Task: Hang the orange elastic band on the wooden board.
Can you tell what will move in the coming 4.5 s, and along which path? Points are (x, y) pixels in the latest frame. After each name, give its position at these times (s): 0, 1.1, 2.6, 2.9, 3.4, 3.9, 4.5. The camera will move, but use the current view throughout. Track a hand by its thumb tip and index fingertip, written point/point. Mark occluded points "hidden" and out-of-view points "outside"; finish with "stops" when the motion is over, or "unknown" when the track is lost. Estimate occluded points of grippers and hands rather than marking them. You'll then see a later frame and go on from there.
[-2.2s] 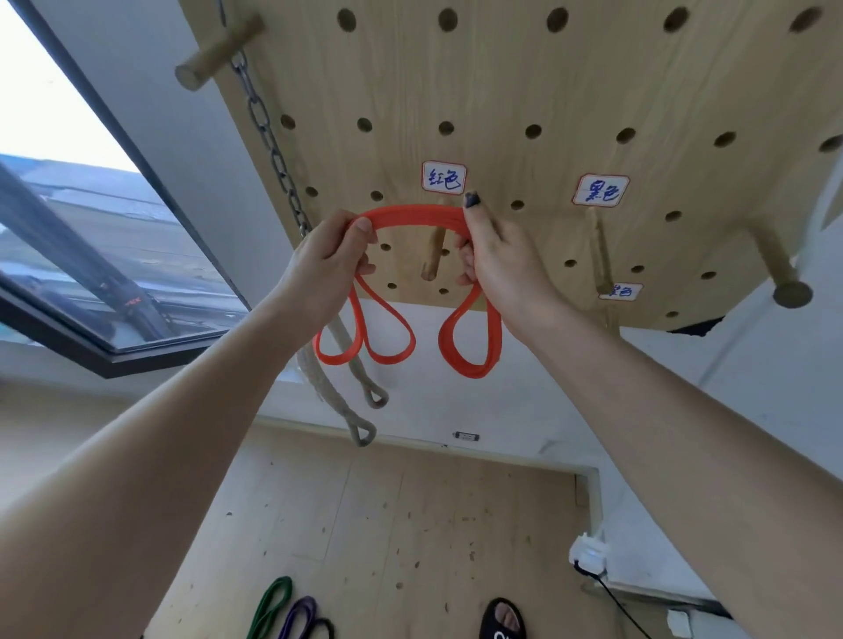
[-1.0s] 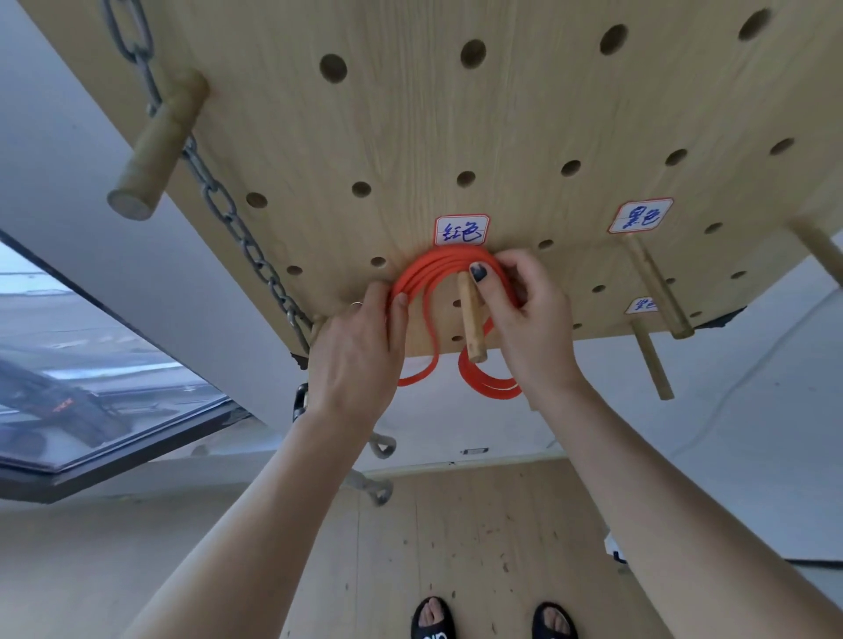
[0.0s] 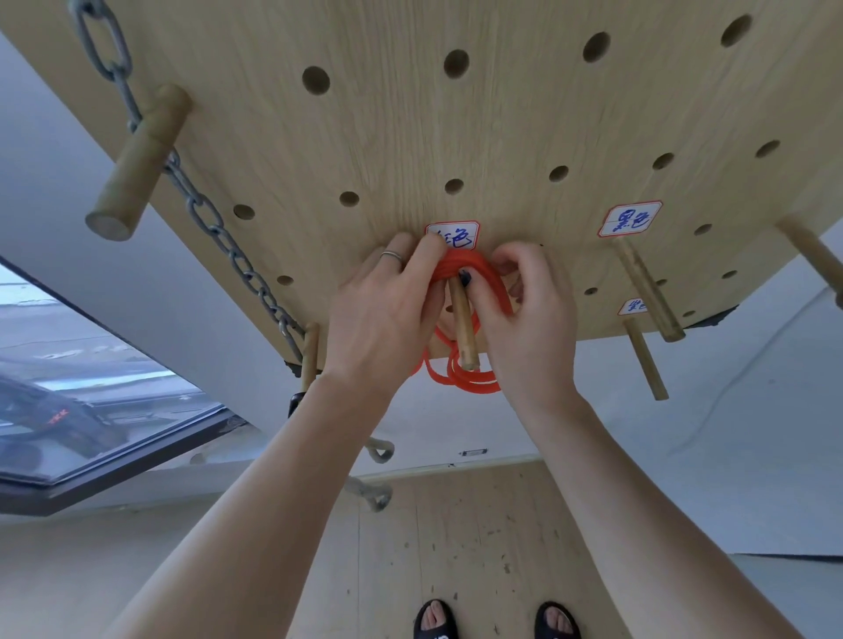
left hand: (432, 273)/(429, 253) (433, 258)/(433, 260) (411, 317)/(394, 287) (402, 334)/(395, 309) (406, 336)/(396, 332) (424, 337)/(403, 342) (435, 328)/(397, 331)
right hand: (474, 268)/(491, 266) (479, 265)/(482, 260) (473, 328)/(500, 311) (474, 335)/(495, 323) (469, 337)/(489, 330) (456, 338)/(476, 336) (436, 331)/(483, 325)

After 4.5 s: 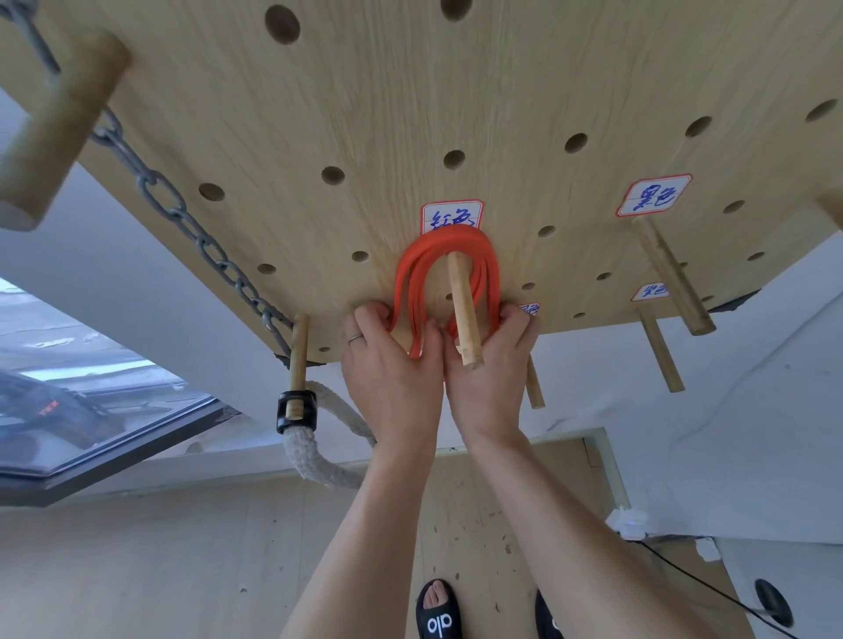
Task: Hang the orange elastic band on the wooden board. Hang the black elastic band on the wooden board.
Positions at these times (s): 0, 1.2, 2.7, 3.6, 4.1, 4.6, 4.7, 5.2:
left hand: (434, 318)/(393, 322) (426, 325)/(427, 243) outside outside outside outside outside outside
right hand: (435, 322)/(486, 314) (499, 323)/(496, 280) outside outside outside outside outside outside

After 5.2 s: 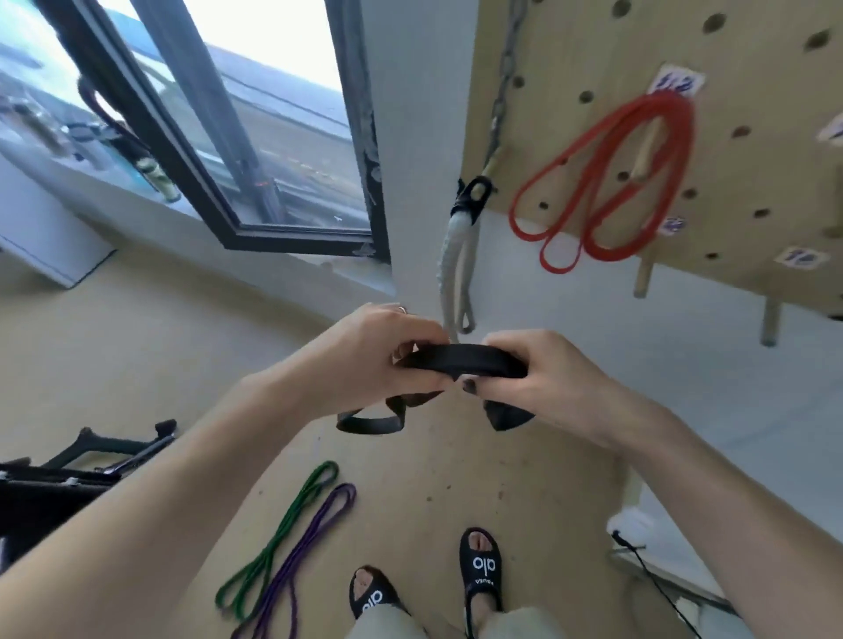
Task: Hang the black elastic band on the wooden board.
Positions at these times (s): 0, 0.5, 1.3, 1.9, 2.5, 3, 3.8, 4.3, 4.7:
black elastic band: (458, 360) (714, 298) outside outside outside outside stops
left hand: (450, 381)/(446, 369) (696, 329)/(698, 314) (809, 250)/(805, 245) outside (822, 164)/(828, 143) (838, 154)/(839, 140) (822, 139)/(816, 140) outside/(831, 135) (840, 138)/(836, 140)
right hand: (470, 385)/(485, 385) (734, 293)/(733, 339) outside outside outside outside outside outside outside

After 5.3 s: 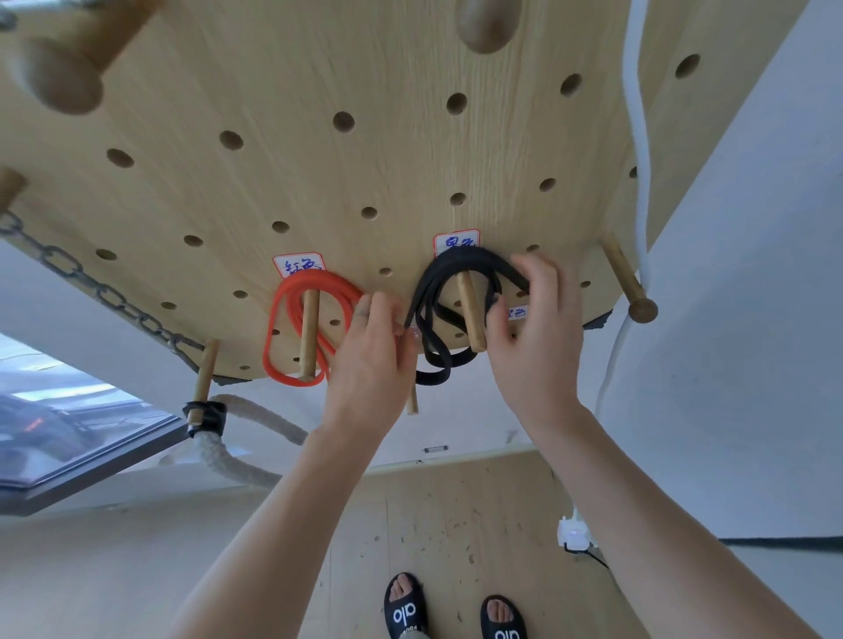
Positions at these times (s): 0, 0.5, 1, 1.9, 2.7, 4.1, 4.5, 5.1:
black elastic band: (464, 260) (469, 259) (467, 258) (467, 259) (468, 262) (466, 263) (468, 263) (484, 259)
left hand: (403, 329)/(399, 319) (423, 331)/(408, 327) (416, 340)/(400, 341) (410, 347)/(408, 341) (415, 332)/(410, 325) (414, 304)/(396, 303) (434, 284)/(423, 278) (450, 273)/(470, 246)
right hand: (507, 299)/(514, 263) (444, 354)/(455, 313) (444, 351)/(437, 312) (413, 319)/(432, 308) (468, 323)/(468, 301) (449, 320)/(452, 313) (436, 315)/(439, 314) (446, 321)/(438, 317)

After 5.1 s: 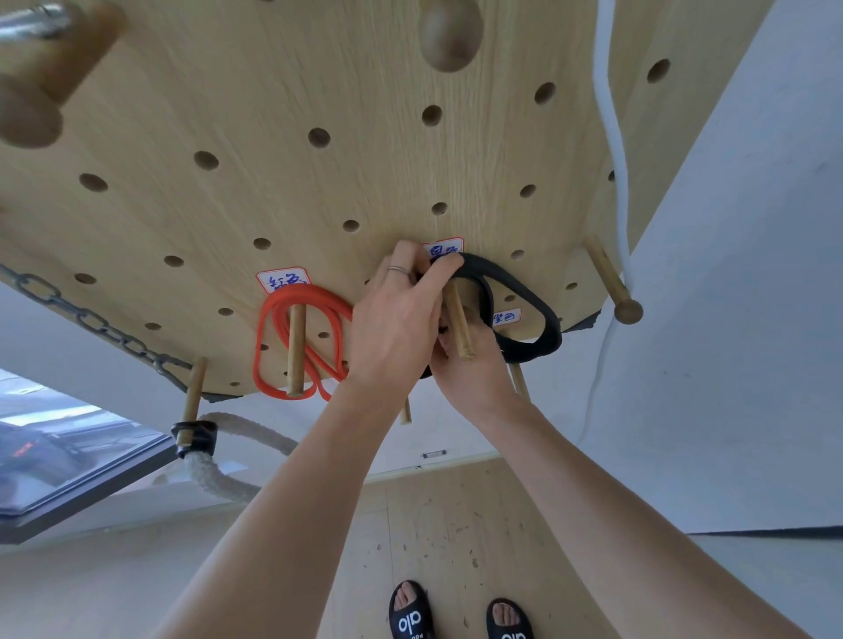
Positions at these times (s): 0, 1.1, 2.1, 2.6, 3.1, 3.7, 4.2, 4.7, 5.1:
black elastic band: (469, 266) (468, 269) (449, 273) (447, 272) (451, 274) stops
left hand: (434, 282)/(453, 255) (416, 311)/(445, 258) (407, 318)/(447, 257) (398, 322)/(446, 257) (397, 316)/(444, 258) (408, 312)/(443, 258) (409, 308)/(444, 259) stops
right hand: (434, 329)/(426, 325) (503, 302)/(519, 297) (464, 327)/(468, 328) (459, 353)/(473, 339) (475, 337)/(492, 324) (456, 358)/(498, 331) (487, 351)/(492, 351) (474, 363)/(480, 355) (466, 360)/(468, 356)

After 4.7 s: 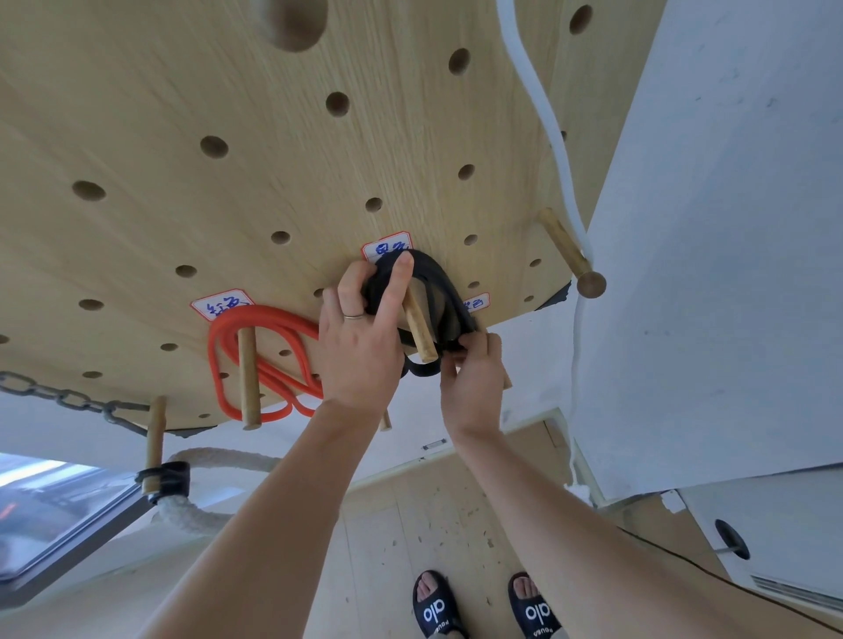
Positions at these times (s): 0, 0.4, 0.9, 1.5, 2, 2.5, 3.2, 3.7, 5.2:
left hand: (370, 310)/(395, 256) (373, 309)/(394, 256) (371, 311)/(392, 257) (373, 312)/(394, 255) (376, 315)/(393, 253) (390, 265)/(397, 252) (382, 270)/(380, 266) (371, 311)/(358, 306) (389, 330)/(360, 338)
right hand: (450, 356)/(454, 347) (440, 354)/(443, 349) (436, 348)/(446, 344) (445, 337)/(449, 330) (442, 335)/(448, 316) (433, 281)/(431, 264) (427, 273)/(434, 269) (434, 299)/(448, 296) (434, 336)/(459, 316)

